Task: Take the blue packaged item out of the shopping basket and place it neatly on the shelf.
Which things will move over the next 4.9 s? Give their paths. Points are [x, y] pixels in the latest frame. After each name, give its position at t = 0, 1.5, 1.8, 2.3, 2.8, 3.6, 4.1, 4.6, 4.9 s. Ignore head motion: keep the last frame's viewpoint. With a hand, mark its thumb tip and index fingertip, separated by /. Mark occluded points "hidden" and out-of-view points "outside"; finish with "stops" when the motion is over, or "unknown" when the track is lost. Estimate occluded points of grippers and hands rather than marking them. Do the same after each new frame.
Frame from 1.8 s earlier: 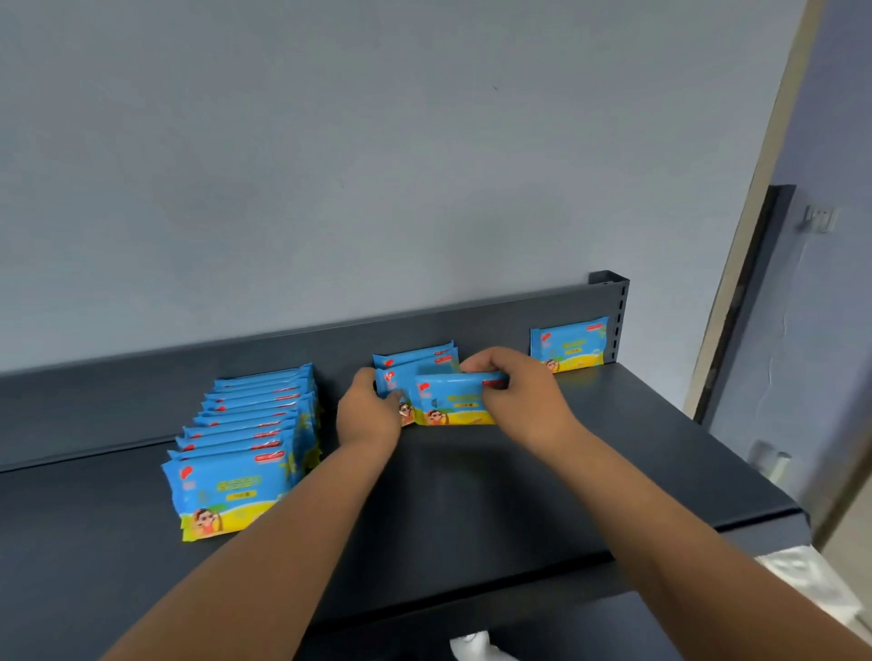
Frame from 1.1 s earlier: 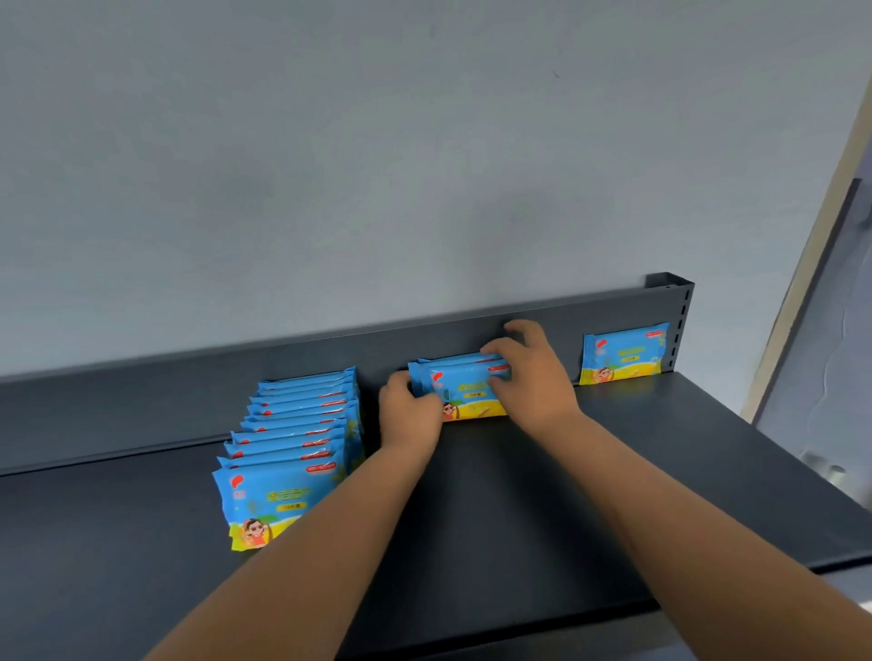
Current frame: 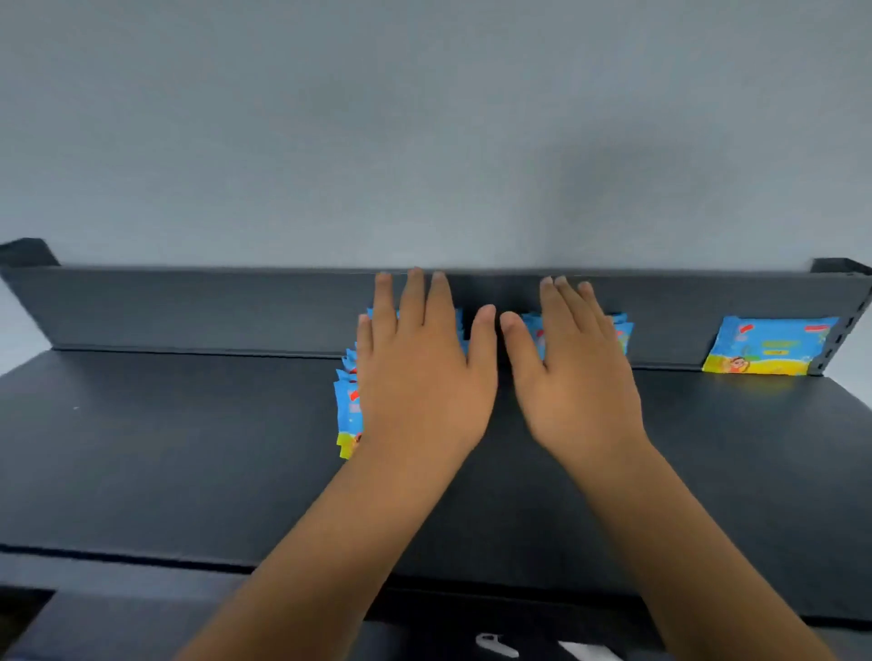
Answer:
blue and yellow wipes pack: hidden hidden hidden outside outside outside [411, 522] [609, 396] [574, 372]
blue and yellow wipes pack: hidden outside outside outside outside outside [394, 428] [743, 343] [737, 346]
left hand: [483, 308]/[436, 270] outside outside outside outside outside [370, 504]/[369, 472] [585, 392]/[575, 379] [546, 367]/[530, 355]
right hand: [515, 314]/[553, 276] outside outside outside outside outside [461, 423]/[447, 399] [779, 347]/[784, 321] [764, 347]/[768, 321]

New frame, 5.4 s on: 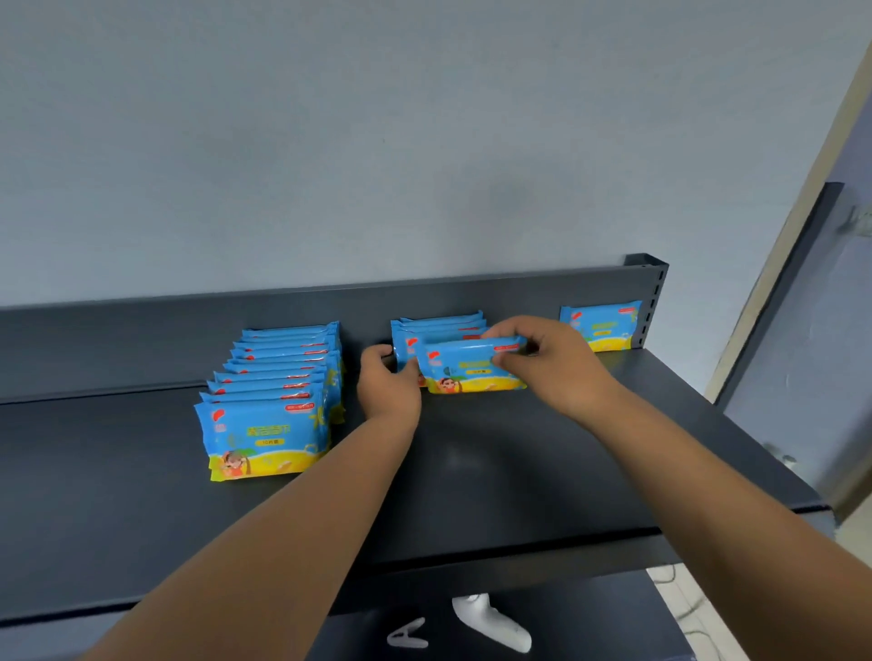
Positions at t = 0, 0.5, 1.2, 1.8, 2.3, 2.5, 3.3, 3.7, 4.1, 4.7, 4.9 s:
blue and yellow wipes pack: [471, 365] [451, 365] [444, 361] [427, 377] stops
left hand: [409, 358]/[395, 349] [419, 344]/[399, 348] [433, 362]/[397, 328] [93, 474]/[33, 431] outside unknown
right hand: [497, 356]/[486, 340] [476, 363]/[471, 331] [458, 352]/[490, 316] [128, 470]/[156, 387] outside unknown

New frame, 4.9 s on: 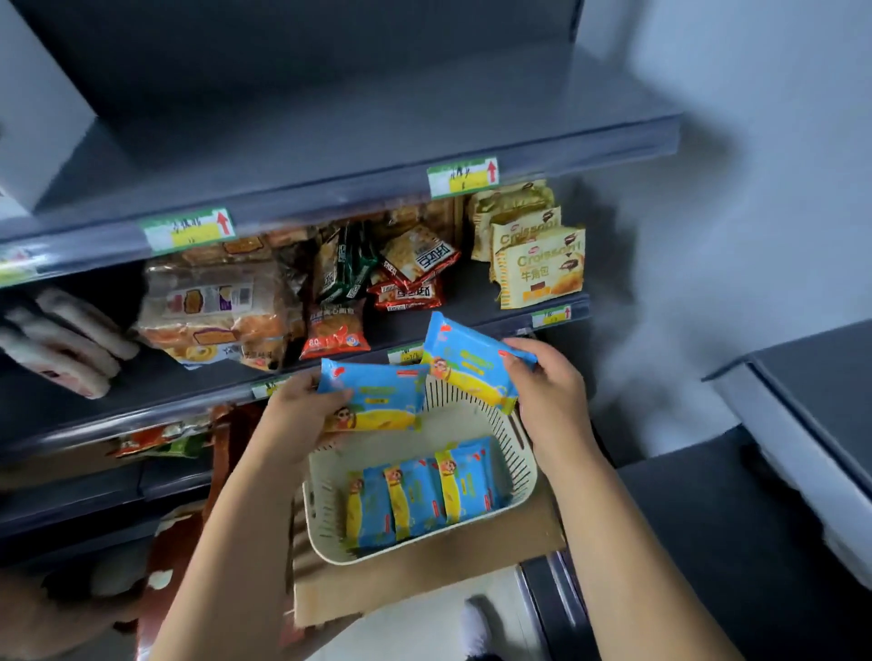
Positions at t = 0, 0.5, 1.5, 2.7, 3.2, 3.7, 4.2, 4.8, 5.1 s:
blue and yellow wipes pack: [373, 397] [392, 465] hidden hidden hidden hidden hidden hidden hidden
blue and yellow wipes pack: [474, 363] [535, 505] hidden hidden hidden hidden hidden hidden hidden
left hand: [352, 390]/[345, 381] [368, 452]/[365, 445] unknown
right hand: [507, 357]/[501, 345] [594, 503]/[588, 489] unknown

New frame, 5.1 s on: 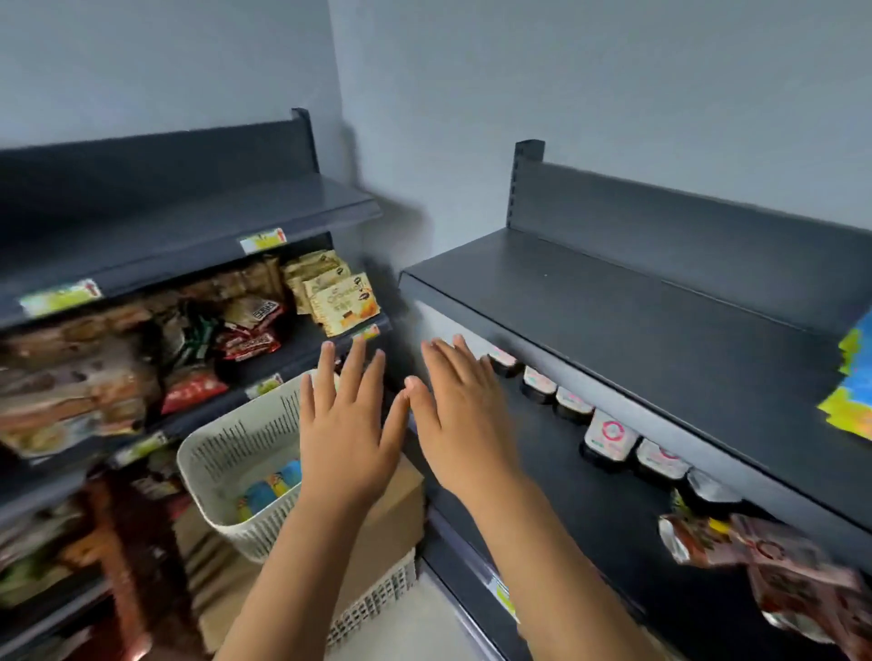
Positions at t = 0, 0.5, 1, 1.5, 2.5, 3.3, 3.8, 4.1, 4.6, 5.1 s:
blue and yellow wipes pack: hidden hidden [245, 495] [252, 508] [210, 327] [378, 305] outside outside outside outside
blue and yellow wipes pack: hidden [291, 482] [291, 482] [278, 488] [264, 312] [441, 264] outside outside outside outside
left hand: [402, 393]/[380, 356] [228, 392]/[223, 385] [228, 437]/[225, 453] [258, 491]/[243, 489] [203, 340]/[195, 340] [366, 308]/[363, 300] outside outside outside outside
right hand: [415, 375]/[426, 342] [283, 362]/[291, 352] [272, 454]/[290, 460] [289, 474]/[294, 473] [281, 323]/[280, 309] [477, 287]/[480, 264] outside unknown

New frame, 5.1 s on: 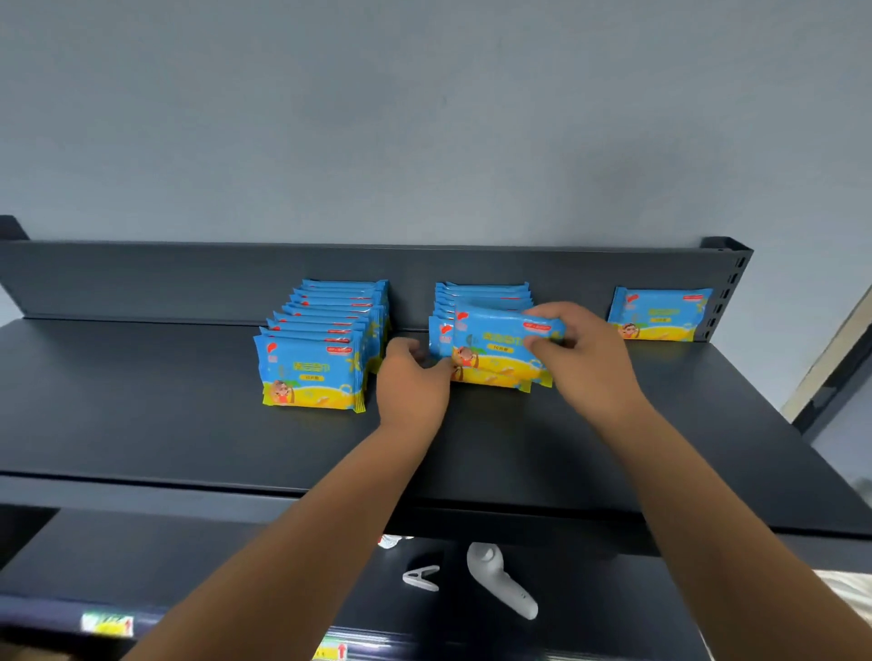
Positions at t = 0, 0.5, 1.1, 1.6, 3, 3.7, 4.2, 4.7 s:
blue and yellow wipes pack: [504, 346] [479, 358] [469, 368] hidden hidden hidden hidden hidden
left hand: [448, 357]/[421, 343] [448, 362]/[428, 352] [299, 377]/[259, 347] outside outside outside outside outside
right hand: [530, 341]/[527, 317] [510, 357]/[521, 313] [317, 369]/[333, 321] outside outside outside outside outside

